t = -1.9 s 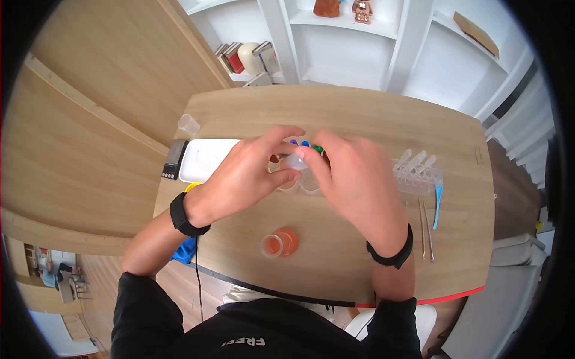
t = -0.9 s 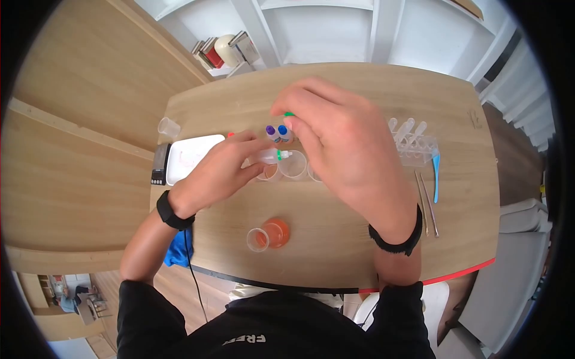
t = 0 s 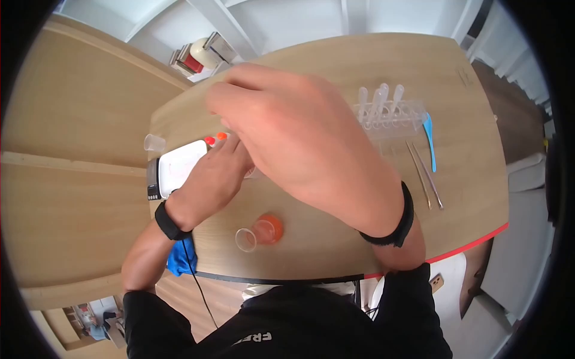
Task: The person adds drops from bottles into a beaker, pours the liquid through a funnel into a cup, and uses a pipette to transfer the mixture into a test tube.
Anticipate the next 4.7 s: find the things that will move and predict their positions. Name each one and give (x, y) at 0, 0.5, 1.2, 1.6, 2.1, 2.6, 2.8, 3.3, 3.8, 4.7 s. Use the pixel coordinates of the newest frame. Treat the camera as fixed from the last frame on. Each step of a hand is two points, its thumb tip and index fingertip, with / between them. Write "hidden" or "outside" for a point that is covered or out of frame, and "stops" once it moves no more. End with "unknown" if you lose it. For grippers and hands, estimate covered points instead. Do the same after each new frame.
dropper bottle with green collar: hidden hidden hidden hidden (243, 154) (205, 157) (202, 161) (211, 157) (215, 180) (217, 157)
green bottle cap: hidden hidden hidden hidden (232, 113) (206, 141) (202, 152) (209, 144) (214, 166) (222, 150)
left hand: (245, 165)/(253, 150) (243, 167)/(254, 154) (236, 168)/(247, 157) (238, 167)/(250, 156) (243, 164)/(243, 144) (207, 168)/(215, 147) (211, 173)/(215, 149) (215, 170)/(223, 147) (215, 191)/(230, 172) (220, 176)/(224, 137)
right hand: (234, 150)/(252, 125) (238, 170)/(268, 137) (236, 166)/(273, 138) (235, 159)/(270, 133) (239, 144)/(253, 119) (212, 149)/(218, 141) (211, 156)/(207, 143) (210, 152)/(215, 143) (211, 175)/(227, 162) (205, 156)/(224, 144)

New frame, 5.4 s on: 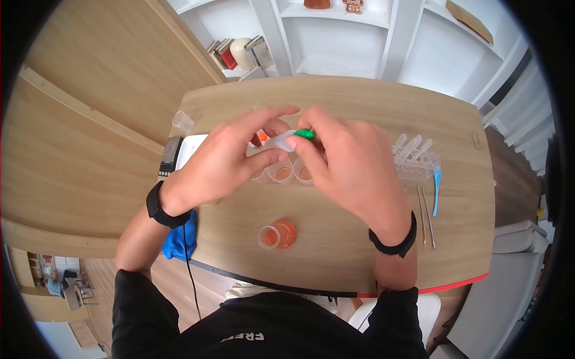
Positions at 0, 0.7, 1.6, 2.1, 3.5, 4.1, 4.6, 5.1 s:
dropper bottle with green collar: (279, 142) (273, 130) (276, 138) stops
green bottle cap: (305, 135) (266, 122) (271, 133) (274, 138) stops
dropper bottle with purple collar: (290, 138) (290, 138) (290, 138) (282, 122) (278, 148) (274, 153) (277, 155) (286, 166)
purple bottle cap: (288, 133) (288, 133) (288, 133) (273, 114) (298, 141) (297, 142) (313, 131) (329, 120)
left hand: (281, 156)/(297, 109) (266, 134)/(269, 120) (284, 143)/(285, 130) (273, 122)/(272, 112) (285, 165)/(287, 139) (280, 171)/(281, 140) (283, 169)/(286, 150) (281, 177)/(281, 162)
right hand: (286, 140)/(309, 134) (319, 123)/(334, 111) (318, 128)/(336, 114) (318, 127)/(334, 113) (290, 143)/(307, 147) (292, 147)/(307, 149) (298, 149)/(289, 146) (331, 124)/(327, 118)

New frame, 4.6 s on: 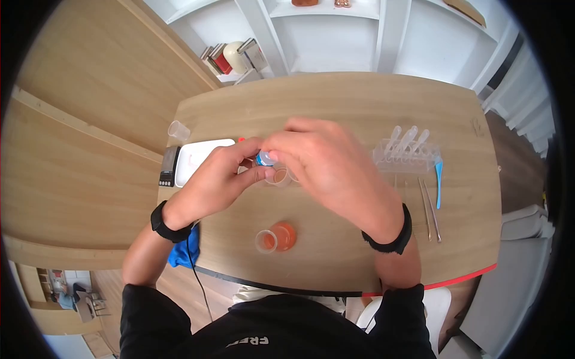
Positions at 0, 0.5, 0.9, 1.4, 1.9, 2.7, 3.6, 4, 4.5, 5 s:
dropper bottle with purple collar: (265, 159) (278, 169) (289, 168) (292, 167) (296, 168) (294, 163) (249, 164) (231, 164) (228, 156) (227, 157)
purple bottle cap: (294, 133) (310, 119) (311, 118) (310, 118) (306, 121) (303, 127) (265, 152) (242, 154) (237, 149) (234, 155)
left hand: (272, 173)/(275, 153) (274, 180)/(273, 166) (284, 176)/(281, 164) (289, 173)/(278, 166) (289, 174)/(284, 166) (294, 173)/(291, 159) (255, 172)/(263, 152) (254, 175)/(262, 151) (260, 167)/(263, 138) (259, 171)/(265, 150)
right hand: (283, 152)/(273, 150) (314, 123)/(309, 117) (312, 124)/(312, 117) (312, 126)/(314, 121) (310, 129)/(312, 123) (304, 133)/(309, 129) (268, 161)/(271, 147) (260, 149)/(268, 141) (271, 158)/(276, 146) (274, 147)/(284, 141)

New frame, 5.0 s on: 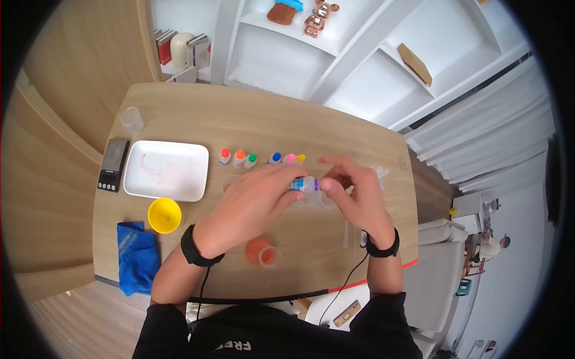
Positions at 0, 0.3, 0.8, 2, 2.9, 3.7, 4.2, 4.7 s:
dropper bottle with purple collar: (304, 184) (294, 174) (292, 180) (292, 177) (262, 162) stops
purple bottle cap: (318, 184) (316, 172) (313, 178) hidden (268, 155) stops
dropper bottle with blue collar: (274, 161) hidden hidden hidden hidden (289, 157) (291, 187) (291, 186)
blue bottle cap: (277, 156) (277, 156) (277, 156) hidden hidden (303, 149) (310, 177) (308, 180)
left hand: (298, 195)/(303, 176) (289, 187)/(293, 161) (291, 191)/(296, 167) (292, 189)/(294, 165) (246, 143)/(242, 111) (281, 178)/(273, 137) (289, 199)/(288, 179) (286, 198)/(288, 179)
right hand: (319, 176)/(319, 171) (311, 181)/(314, 172) (307, 187)/(315, 183) (307, 181)/(308, 173) (272, 158)/(270, 156) (301, 155)/(307, 152) (301, 181)/(310, 174) (305, 189)/(311, 183)

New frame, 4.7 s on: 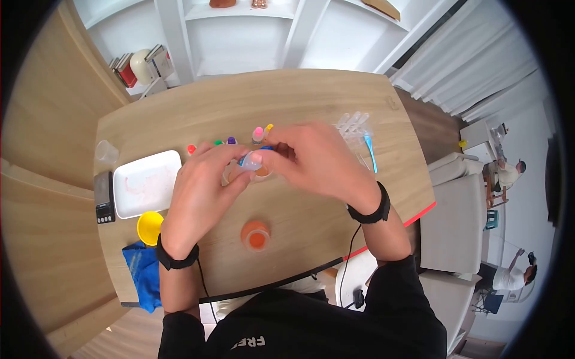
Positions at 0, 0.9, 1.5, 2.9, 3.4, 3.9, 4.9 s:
dropper bottle with blue collar: (251, 162) (259, 173) (246, 172) (246, 164) (249, 164) (249, 164) (245, 171)
blue bottle cap: (266, 149) (277, 169) (305, 153) (309, 155) (309, 155) (307, 156) (292, 161)
left hand: (248, 176)/(244, 155) (256, 186)/(257, 165) (245, 182)/(241, 165) (254, 164)/(242, 160) (254, 160)/(242, 158) (255, 162)/(242, 161) (245, 180)/(238, 166)
right hand: (265, 160)/(272, 151) (277, 175)/(271, 168) (298, 160)/(298, 153) (309, 158)/(309, 153) (311, 158)/(312, 156) (308, 158)/(310, 157) (296, 166)/(293, 155)

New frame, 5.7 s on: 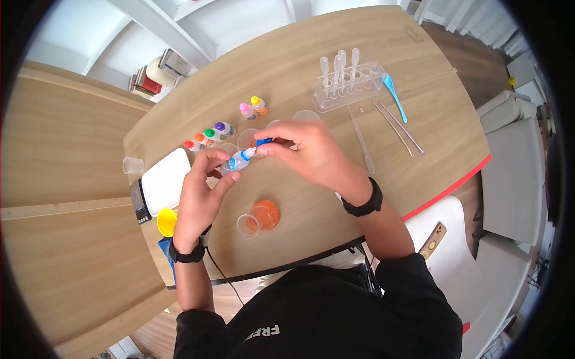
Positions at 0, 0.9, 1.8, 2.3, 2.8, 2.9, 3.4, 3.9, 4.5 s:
dropper bottle with blue collar: (237, 162) (247, 166) (244, 162) (244, 162) (221, 124) (225, 125) (234, 126) stops
blue bottle cap: (264, 142) (263, 160) (258, 155) (261, 152) (220, 118) (222, 118) (230, 121) stops
dropper bottle with pink cap: (247, 110) (247, 110) (247, 110) (247, 110) (247, 110) (247, 110) (248, 111) (247, 101) (228, 171)
left hand: (237, 175)/(226, 158) (247, 177)/(236, 159) (243, 173)/(231, 157) (237, 177)/(228, 161) (209, 183)/(206, 177) (209, 184)/(207, 179) (220, 191)/(218, 185) (220, 191)/(217, 184) (230, 189)/(213, 164)
right hand: (262, 151)/(260, 142) (261, 151)/(269, 150) (259, 166)/(268, 156) (252, 163)/(256, 155) (219, 124)/(220, 118) (221, 124)/(223, 117) (228, 124)/(227, 114) (235, 106)/(235, 100) (213, 178)/(218, 165)

